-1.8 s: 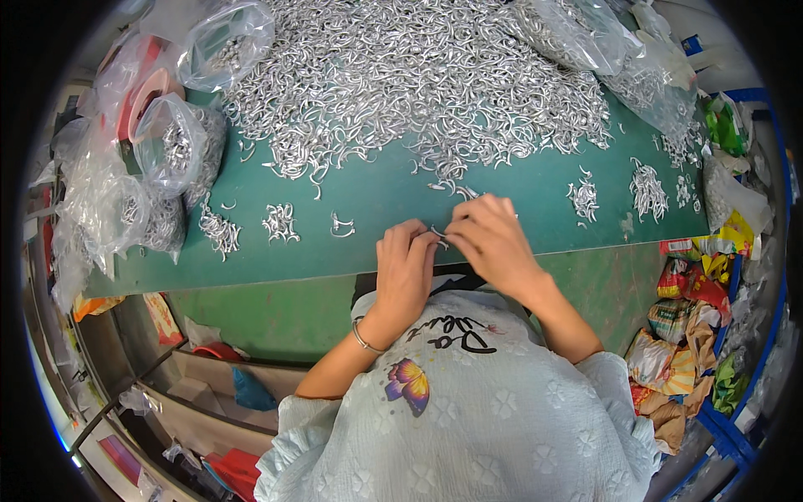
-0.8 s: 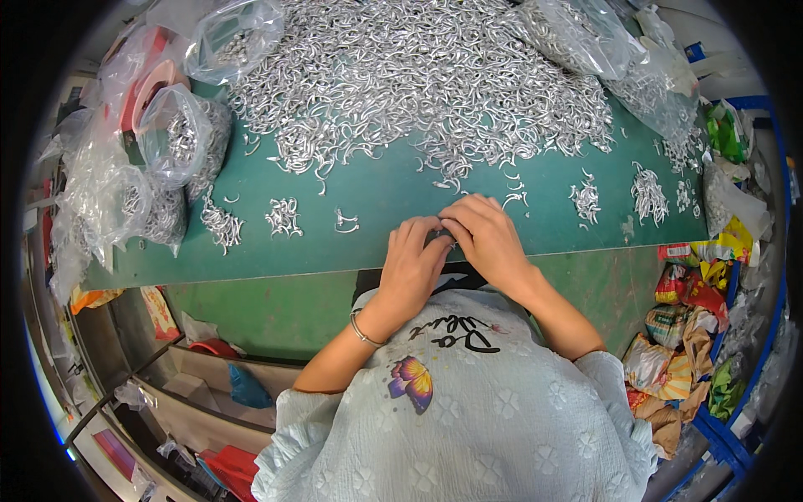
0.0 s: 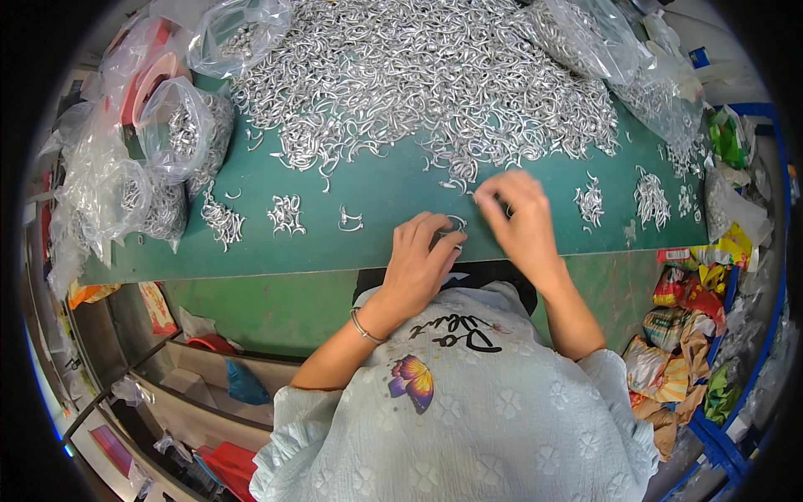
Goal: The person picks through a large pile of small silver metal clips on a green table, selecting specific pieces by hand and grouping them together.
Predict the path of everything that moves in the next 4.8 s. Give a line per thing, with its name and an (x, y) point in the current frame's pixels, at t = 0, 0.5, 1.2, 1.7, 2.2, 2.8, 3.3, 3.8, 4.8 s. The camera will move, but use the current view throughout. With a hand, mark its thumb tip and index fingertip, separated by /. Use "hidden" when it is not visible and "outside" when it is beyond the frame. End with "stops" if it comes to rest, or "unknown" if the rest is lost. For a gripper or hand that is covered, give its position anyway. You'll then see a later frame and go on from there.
curved silver metal clip: hidden hidden hidden hidden (469, 221) (476, 239) (462, 240) (411, 234) (399, 221)
left hand: (454, 252)/(464, 234) (450, 252)/(463, 233) (449, 251)/(460, 235) (440, 243)/(450, 228) (449, 236)/(454, 212) (465, 243)/(469, 233) (447, 244)/(449, 235) (401, 241)/(399, 234) (391, 233)/(390, 223)
right hand: (478, 198)/(483, 191) (506, 167)/(508, 162) (518, 168)/(520, 167) (519, 207)/(522, 206) (478, 223)/(482, 219) (516, 163)/(517, 158) (520, 166)/(521, 154) (513, 173)/(516, 167) (446, 211)/(444, 201)

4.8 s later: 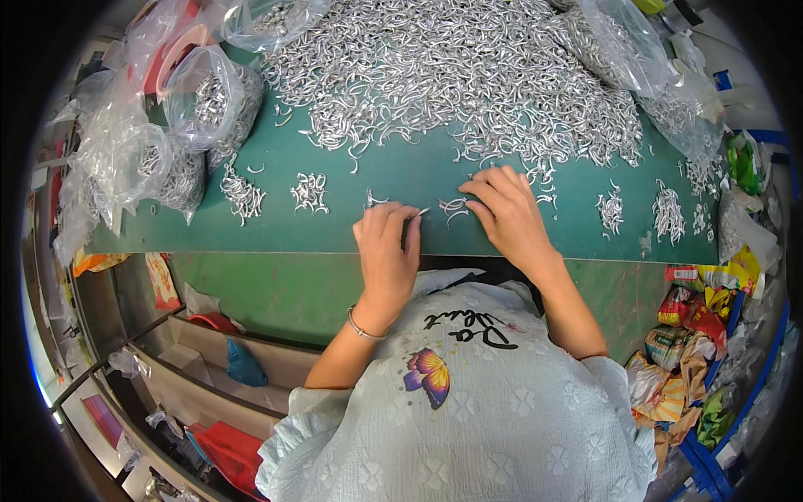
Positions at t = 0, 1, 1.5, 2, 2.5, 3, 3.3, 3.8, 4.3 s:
curved silver metal clip: (423, 211) (419, 212) (463, 245) (501, 232) (670, 216) hidden hidden hidden hidden
small bunch of silver metal clips: hidden hidden hidden hidden hidden (458, 208) (467, 217) (475, 221) (483, 229)
left hand: (413, 222)/(414, 212) (413, 223)/(416, 207) (456, 248)/(460, 243) (494, 236)/(497, 219) (483, 233)/(491, 211) (450, 225)/(456, 203) (452, 229)/(462, 215) (460, 230)/(475, 213) (468, 235)/(483, 222)
right hand: (470, 205)/(469, 194) (463, 206)/(467, 199) (469, 254)/(466, 242) (515, 243)/(513, 231) (670, 217)/(676, 215) (490, 202)/(495, 179) (518, 197)/(526, 181) (508, 183)/(503, 172) (510, 173)/(514, 165)

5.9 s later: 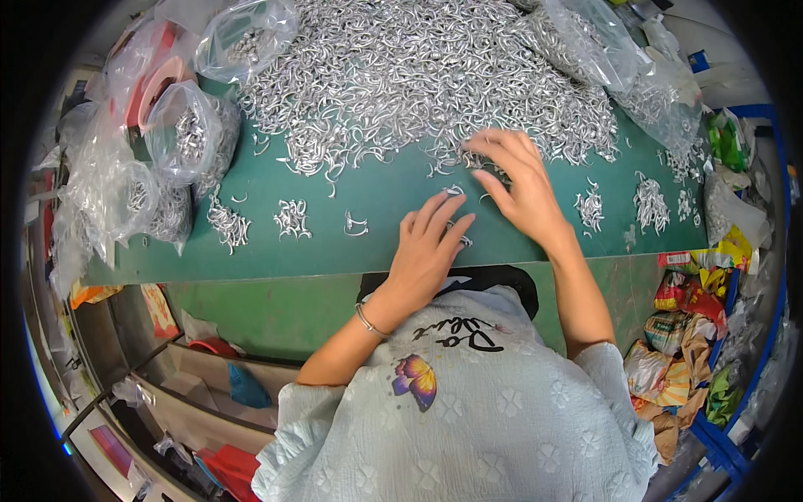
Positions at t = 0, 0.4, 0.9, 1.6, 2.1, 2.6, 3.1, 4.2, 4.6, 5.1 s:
small bunch of silver metal clips: (465, 240) (466, 241) (466, 242) (465, 242) (451, 234) (450, 234) (459, 234) (453, 238) (449, 236) (451, 232)
left hand: (455, 245)/(469, 222) (449, 252)/(462, 233) (448, 252)/(462, 234) (448, 247)/(461, 233) (453, 248)/(464, 231) (452, 246)/(465, 228) (444, 258)/(465, 237) (442, 260)/(466, 236) (447, 251)/(462, 236) (448, 250)/(464, 228)
right hand: (478, 176)/(471, 160) (451, 143)/(442, 129) (467, 183)/(469, 162) (484, 183)/(486, 170) (468, 217)/(465, 211) (467, 217)/(467, 211) (475, 185)/(482, 177) (491, 156)/(489, 144) (469, 155)/(472, 142) (426, 169)/(423, 155)

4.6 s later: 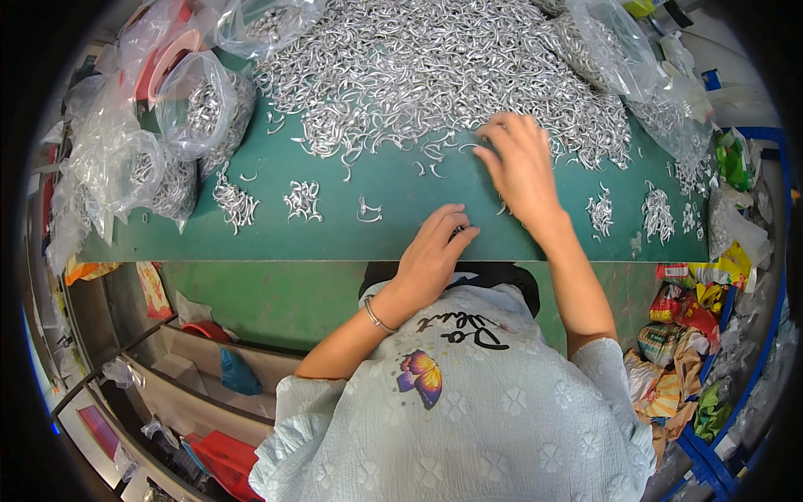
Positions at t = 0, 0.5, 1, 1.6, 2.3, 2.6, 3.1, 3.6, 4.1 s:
right hand: (486, 150)/(490, 137) (442, 161)/(441, 147) (457, 191)/(461, 186) (450, 167)/(454, 161) (468, 157)/(465, 148) (467, 139)/(476, 135) (498, 201)/(510, 160) (510, 133)/(503, 119) (495, 158)/(504, 152)

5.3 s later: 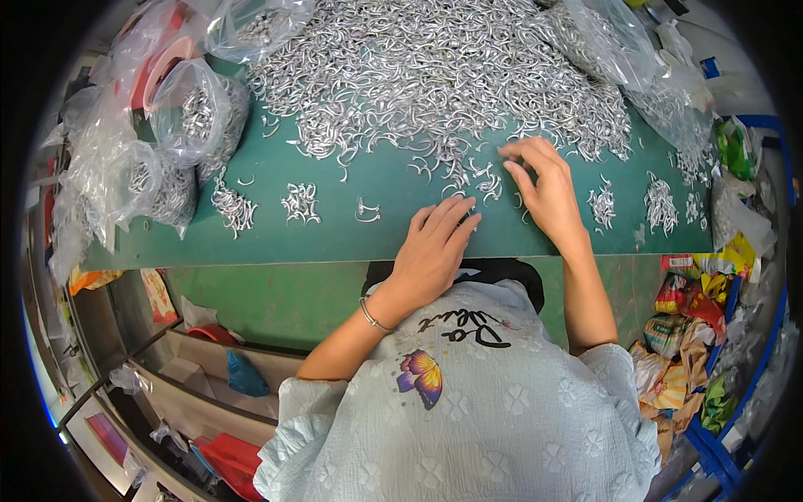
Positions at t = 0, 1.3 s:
right hand: (504, 169)/(501, 158) (504, 199)/(494, 188)

